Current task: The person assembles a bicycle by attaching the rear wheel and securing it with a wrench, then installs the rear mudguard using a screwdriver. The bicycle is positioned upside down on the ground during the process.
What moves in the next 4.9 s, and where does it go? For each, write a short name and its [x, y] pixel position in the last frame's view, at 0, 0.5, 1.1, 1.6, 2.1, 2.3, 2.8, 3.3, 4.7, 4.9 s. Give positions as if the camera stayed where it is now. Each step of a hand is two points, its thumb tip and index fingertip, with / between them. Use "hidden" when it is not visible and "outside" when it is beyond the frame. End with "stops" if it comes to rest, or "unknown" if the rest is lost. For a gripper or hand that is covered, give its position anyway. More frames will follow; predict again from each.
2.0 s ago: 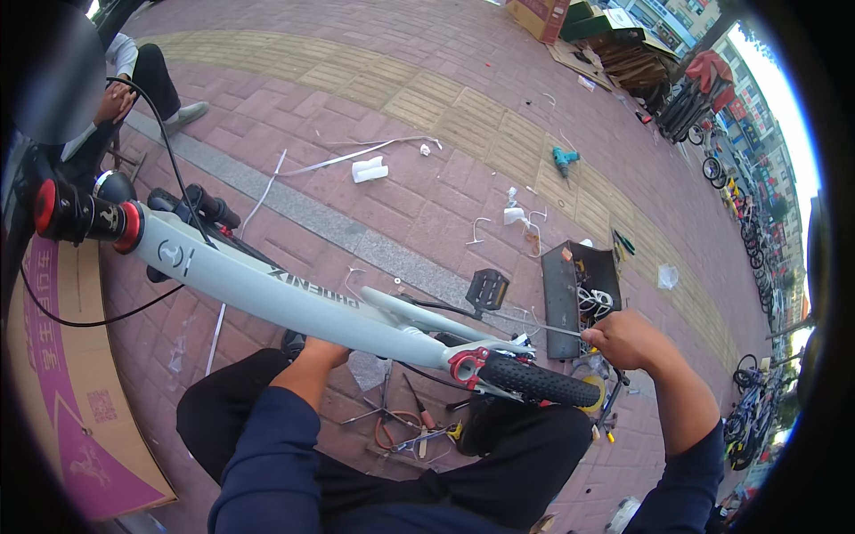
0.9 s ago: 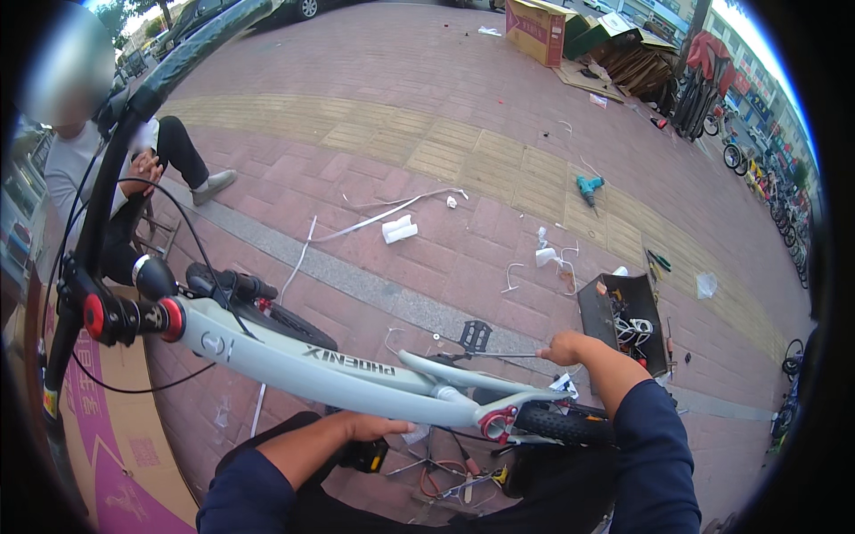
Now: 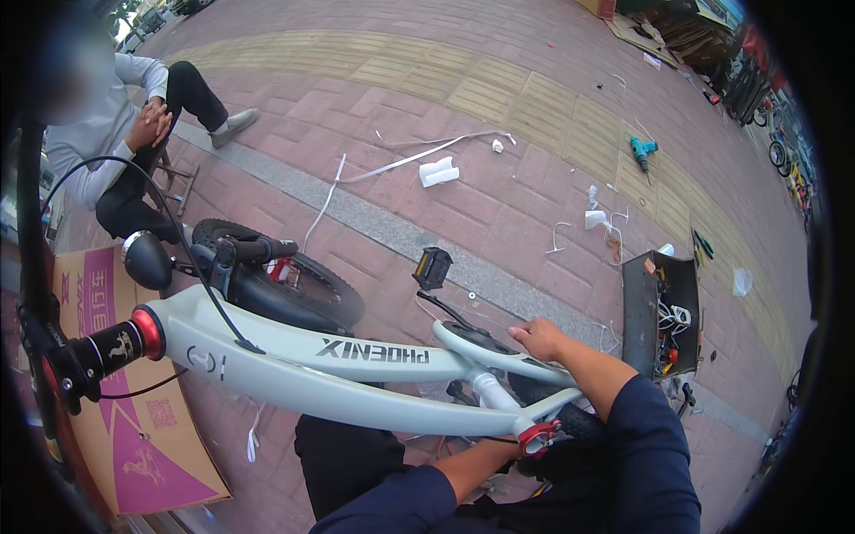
pale Phoenix bicycle: [417, 374] [430, 367] [441, 355] [426, 361] [415, 371] [414, 376] [422, 374] [414, 334] [404, 348] [374, 333]
long flat open-end wrench: [478, 318] [476, 322] [478, 307] [472, 308] [470, 328] [474, 328] [485, 341] [652, 314] hidden hidden
left hand: [559, 440]/[562, 419] [552, 439]/[556, 418] [541, 425]/[525, 401] [533, 413]/[487, 407] [523, 388]/[482, 387] [524, 387]/[484, 387] [518, 400]/[484, 398] [513, 415]/[487, 407] [504, 355]/[475, 346] [476, 337]/[452, 322]
right hand: [510, 330]/[516, 337] [510, 334]/[525, 348] [513, 327]/[530, 341] [505, 330]/[520, 338] [507, 342]/[519, 358] [509, 347]/[525, 365] [519, 365]/[549, 374] [648, 347]/[657, 347] [615, 418]/[630, 402] [599, 436]/[609, 422]

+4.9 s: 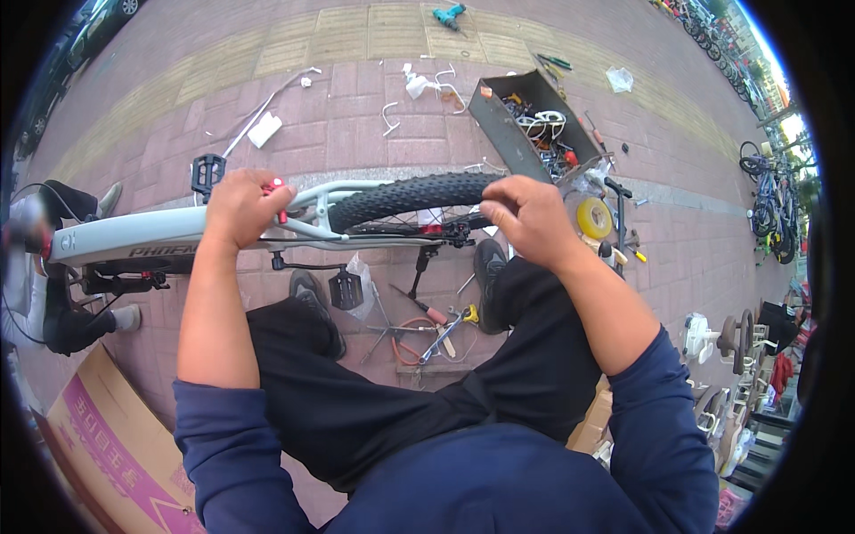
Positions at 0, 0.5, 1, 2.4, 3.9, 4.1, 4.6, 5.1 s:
pale Phoenix bicycle: [214, 234] [219, 234] [235, 212] [233, 256] [256, 216] [246, 214] [241, 218] [234, 217]
silver combination wrench: [440, 340] [440, 340] [445, 337] [514, 153] [541, 173] [478, 135] [439, 162] [434, 179]
left hand: [290, 190]/[276, 197] [276, 209]/[270, 202] [274, 222]/[273, 213] [271, 276]/[285, 250] [290, 237]/[292, 216] [290, 237]/[292, 219] [295, 241]/[297, 223] [301, 241]/[298, 222]
right hand: [482, 215]/[486, 201] [474, 327]/[481, 329] [454, 330]/[452, 333] [523, 180]/[532, 180] [544, 199]/[548, 199] [492, 169]/[494, 164] [480, 189]/[473, 186] [468, 203]/[470, 199]

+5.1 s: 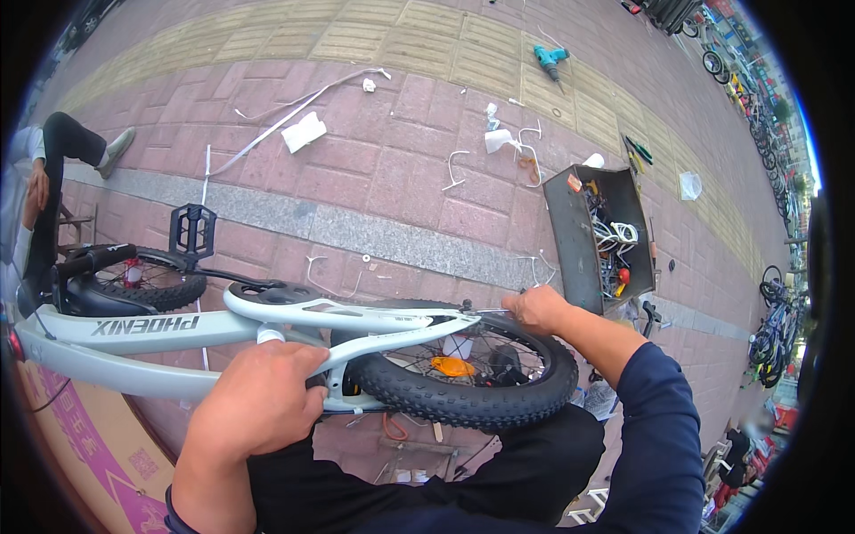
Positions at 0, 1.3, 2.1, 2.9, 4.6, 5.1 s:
pale Phoenix bicycle: [234, 334] [248, 323] [249, 333] [267, 338] [251, 359] [246, 355]
silver combination wrench: [492, 311] [459, 312] [494, 313] [535, 293] hidden hidden
small silver wrench: hidden hidden hidden hidden [457, 394] [427, 408]
left hand: [320, 397]/[319, 358] [291, 405]/[316, 365] [293, 396]/[315, 363] [297, 399]/[298, 365] [321, 384]/[312, 355] [329, 389]/[317, 360]
right hand: [512, 318]/[514, 310] [445, 304]/[453, 303] [517, 323]/[529, 318] [539, 309]/[548, 313] [454, 405]/[452, 400] [435, 418]/[434, 415]

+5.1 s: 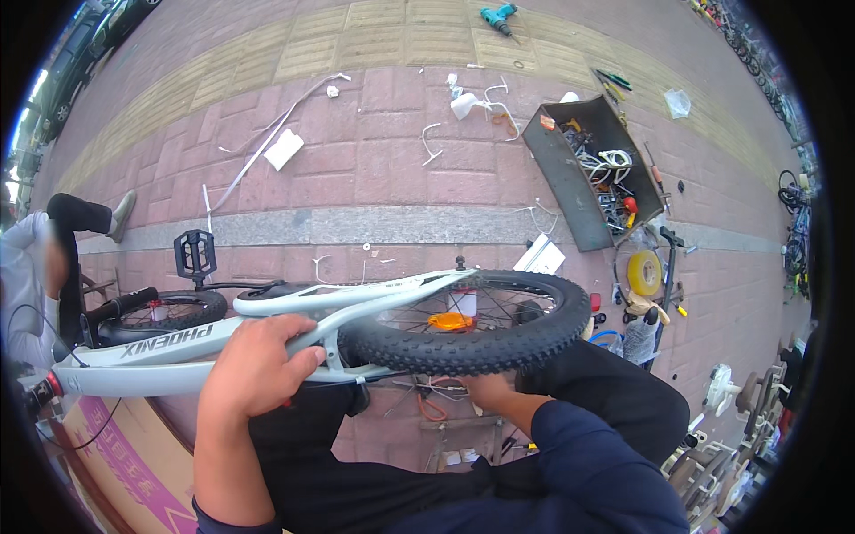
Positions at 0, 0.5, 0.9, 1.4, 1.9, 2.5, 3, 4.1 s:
pale Phoenix bicycle: [243, 334] [232, 374] [235, 395] [248, 374] [246, 372] [244, 373] stops
small silver wrench: [461, 383] [502, 307] [481, 289] [481, 299] [483, 303] [495, 330] [485, 269] [476, 267]
left hand: [320, 354]/[312, 332] [304, 398]/[301, 366] [298, 421]/[293, 390] [399, 315]/[388, 297] [381, 329]/[382, 306] stops
right hand: [471, 392]/[470, 389] [502, 341]/[510, 330] [506, 300]/[497, 295] [496, 321]/[498, 315] [499, 318]/[489, 308] [491, 336]/[498, 328] [478, 247]/[483, 270] [462, 247]/[472, 266]

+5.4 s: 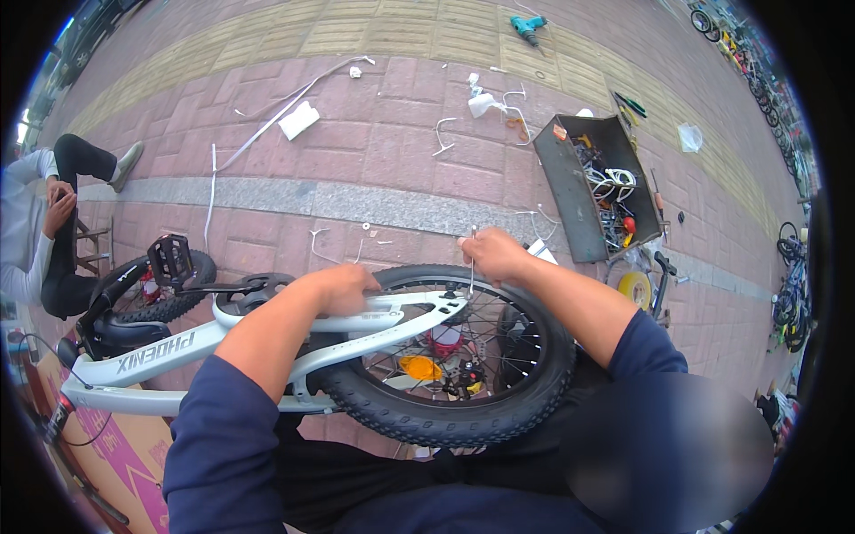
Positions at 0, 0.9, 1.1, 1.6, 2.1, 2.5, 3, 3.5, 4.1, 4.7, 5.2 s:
pale Phoenix bicycle: [224, 340] [224, 339] [224, 339] [228, 338] [242, 342] [308, 332] [289, 330] [281, 334] [234, 331] [243, 336] [247, 334]
long flat open-end wrench: hidden hidden hidden hidden hidden [532, 343] [530, 347] [534, 352] [492, 280] [475, 290] [479, 265]
small silver wrench: [473, 262] [478, 261] [478, 259] [474, 263] [555, 233] [551, 372] hidden hidden hidden hidden hidden
left hand: [369, 314]/[375, 290] [366, 311]/[377, 296] [367, 311]/[378, 296] [369, 315]/[376, 293] [361, 312]/[370, 290] [345, 307]/[350, 294] [337, 296]/[334, 285] [340, 299]/[344, 291] [363, 306]/[365, 293] [372, 305]/[376, 295] [376, 299]/[376, 293]
right hand: [460, 244]/[468, 266] [463, 249]/[475, 260] [468, 237]/[476, 262] [459, 249]/[470, 261] [550, 219]/[556, 229] [539, 371]/[538, 384] [523, 366]/[526, 366] [546, 331]/[550, 328] [524, 291]/[509, 280] [508, 302]/[498, 293] [415, 314]/[409, 304]

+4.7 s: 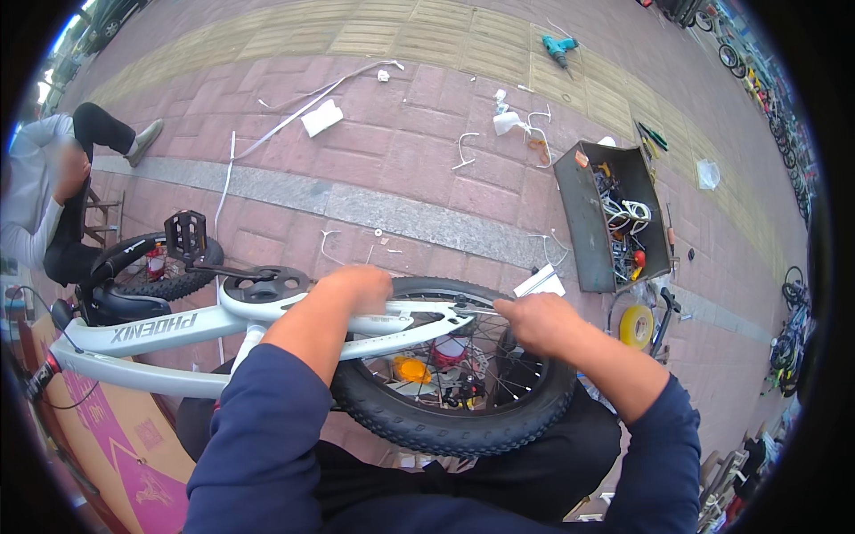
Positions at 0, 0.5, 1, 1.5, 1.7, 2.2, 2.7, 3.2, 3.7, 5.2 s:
long flat open-end wrench: [481, 308] [487, 284] [493, 257] [489, 294] [488, 297] [483, 292] [484, 302] [484, 311] [492, 290] [497, 214]
right hand: [512, 324]/[504, 313] [419, 327]/[414, 315] [501, 222]/[493, 212] [508, 271]/[500, 268] [498, 279]/[497, 284] [487, 279]/[488, 278] [497, 294]/[507, 294] [490, 306]/[518, 315] [492, 284]/[490, 280] [472, 279]/[472, 272]

